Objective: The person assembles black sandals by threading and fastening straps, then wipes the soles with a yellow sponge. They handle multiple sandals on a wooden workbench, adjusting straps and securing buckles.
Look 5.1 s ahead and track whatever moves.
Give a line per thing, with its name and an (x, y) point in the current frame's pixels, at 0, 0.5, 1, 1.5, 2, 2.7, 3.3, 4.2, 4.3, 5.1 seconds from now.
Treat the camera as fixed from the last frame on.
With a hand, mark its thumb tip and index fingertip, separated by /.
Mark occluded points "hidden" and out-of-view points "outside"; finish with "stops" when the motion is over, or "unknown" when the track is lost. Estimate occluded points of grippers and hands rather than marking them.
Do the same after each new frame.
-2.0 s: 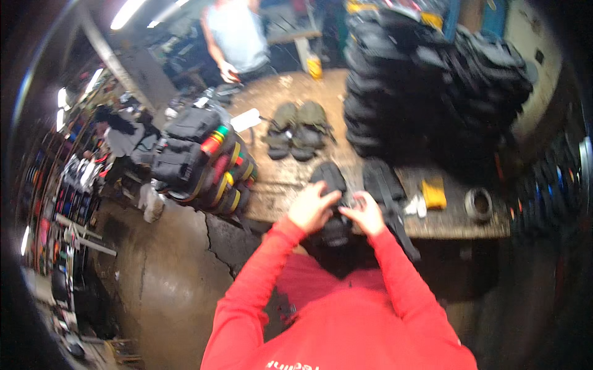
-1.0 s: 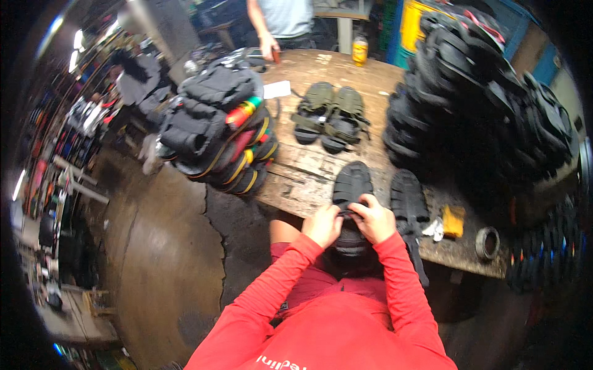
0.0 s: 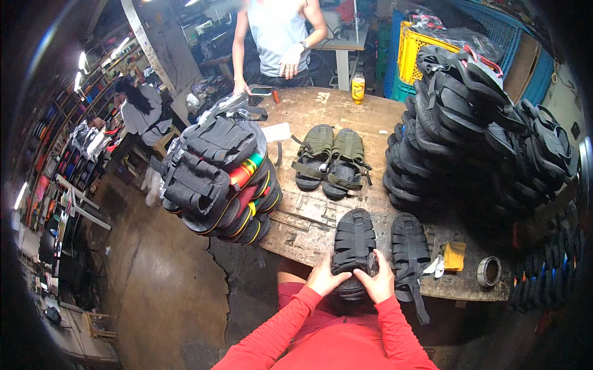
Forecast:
black strapped sandal: (354, 253) (325, 251) (324, 240) stops
black strapped sandal: (410, 254) (410, 254) (405, 256) (396, 252) (386, 258) (385, 260) (398, 257) (382, 256) (382, 256) (388, 263)
small metal thread snips: hidden hidden hidden hidden hidden hidden hidden (478, 306) (478, 308) (479, 281)
left hand: (348, 272)/(334, 253) (308, 268)/(307, 256) (345, 256)/(345, 239) (379, 271)/(380, 255) (359, 291)/(354, 278) (384, 303)/(379, 294) (439, 287)/(448, 266) outside outside (410, 309)/(417, 284)
right hand: (356, 271)/(374, 250) (373, 297)/(374, 286) (406, 290)/(408, 283) (412, 280)/(415, 274) (390, 284)/(400, 266) (384, 302)/(383, 290) (440, 277)/(436, 264) (493, 287)/(490, 279) (493, 289)/(491, 281) (467, 277)/(476, 259)

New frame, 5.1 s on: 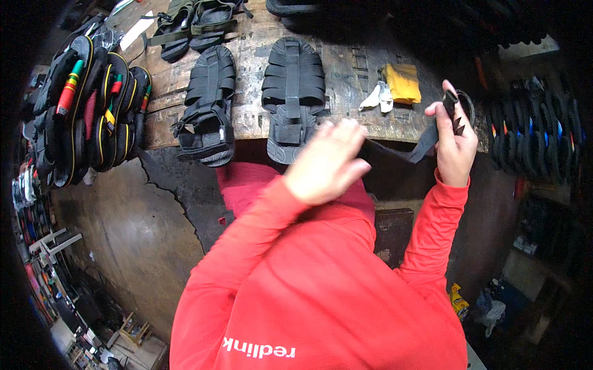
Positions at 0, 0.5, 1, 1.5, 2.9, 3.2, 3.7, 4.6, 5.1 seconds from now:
left hand: (357, 163)/(356, 125) (288, 111)/(289, 108) (292, 107)/(290, 108) (295, 111)/(297, 120) (286, 101)/(289, 95) (273, 112)/(277, 91) (284, 117)/(289, 103) (273, 147)/(274, 139) (272, 151)/(273, 134)
right hand: (433, 109)/(441, 85) (321, 116)/(333, 98) (323, 116)/(332, 100) (326, 122)/(333, 107) (308, 115)/(308, 105) (300, 114)/(308, 87) (303, 120)/(302, 99) (282, 134)/(282, 124) (289, 143)/(288, 132)

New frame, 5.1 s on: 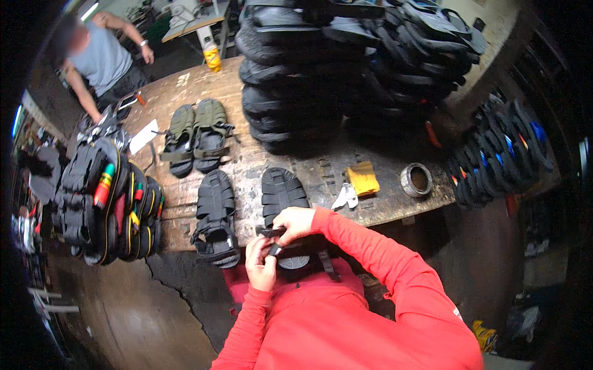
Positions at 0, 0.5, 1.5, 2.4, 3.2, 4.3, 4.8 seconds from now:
left hand: (269, 253)/(268, 240) (284, 252)/(276, 245) (278, 248)/(275, 244) (274, 257)/(271, 252) (281, 243)/(285, 245) (275, 227)/(272, 219) (284, 232)/(284, 231)
right hand: (282, 245)/(280, 236) (286, 243)/(284, 234) (291, 239)/(285, 233) (285, 255)/(277, 242) (283, 248)/(284, 238) (299, 223)/(304, 220) (301, 219)/(307, 222)

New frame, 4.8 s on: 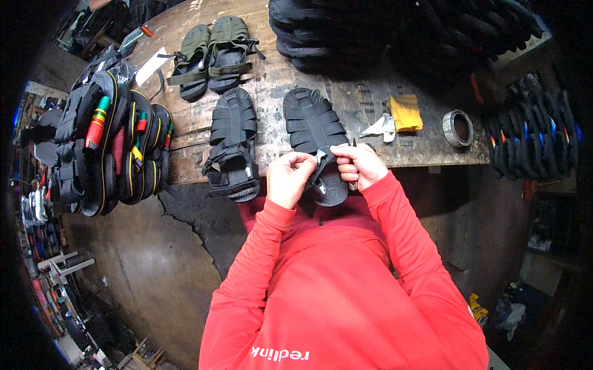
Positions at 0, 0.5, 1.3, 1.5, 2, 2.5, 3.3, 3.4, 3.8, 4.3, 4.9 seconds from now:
left hand: (312, 161)/(311, 161) (311, 158)/(310, 158) (316, 162)/(315, 152) (315, 158)/(312, 151) (317, 159)/(321, 148) (339, 159)/(340, 132) (338, 151)/(340, 139) (338, 151)/(340, 139) (338, 152)/(338, 138) (329, 148)/(332, 139) (317, 166)/(300, 168)
right hand: (332, 148)/(340, 152) (325, 156)/(333, 157) (331, 149)/(330, 154) (339, 151)/(335, 148) (335, 158)/(330, 145) (375, 140)/(372, 135) (366, 152)/(367, 148) (365, 152)/(368, 152) (361, 155)/(369, 159) (358, 154)/(365, 153) (331, 157)/(323, 133)

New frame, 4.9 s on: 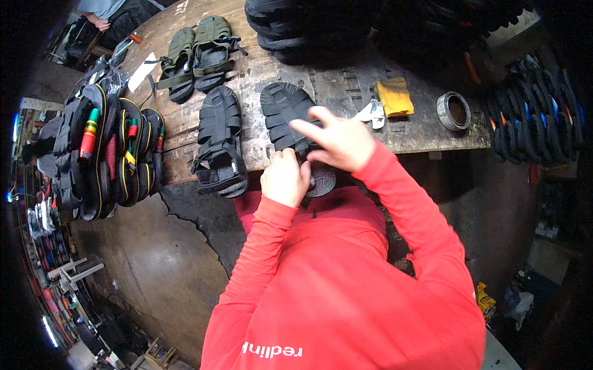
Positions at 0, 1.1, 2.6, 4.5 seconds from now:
black strapped sandal: (298, 138) (291, 128) (298, 133) (301, 140)
small metal thread snips: hidden hidden (328, 186) (380, 175)
left hand: (305, 157)/(288, 160) (309, 141)/(311, 138) (293, 162)/(297, 151) (254, 205)/(255, 202)
right hand: (318, 148)/(307, 124) (319, 201)/(335, 197) (314, 202)/(306, 172) (367, 165)/(363, 158)

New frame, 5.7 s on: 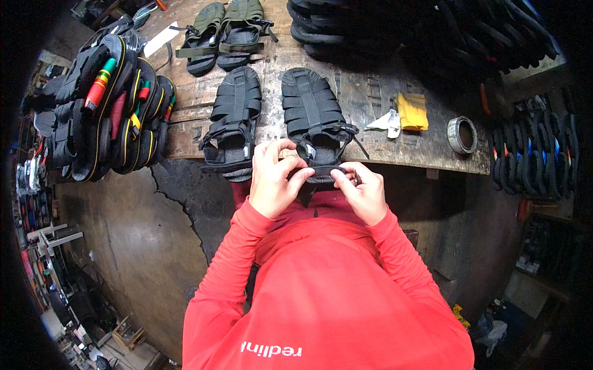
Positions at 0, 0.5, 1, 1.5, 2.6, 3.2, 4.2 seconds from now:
black strapped sandal: (315, 124) (321, 120) (321, 121) (318, 121) (311, 126) (308, 130) (317, 144)
left hand: (307, 174)/(301, 166) (309, 175)/(319, 154) (319, 140)/(313, 150) (317, 161)/(314, 145) (300, 136)/(290, 107) (284, 135)/(287, 108) (300, 144)/(299, 99)
right hand: (335, 175)/(338, 173) (355, 162)/(359, 145) (325, 167)/(337, 158) (326, 163)/(336, 163) (329, 142)/(335, 119) (326, 151)/(331, 134) (333, 104)/(334, 97)

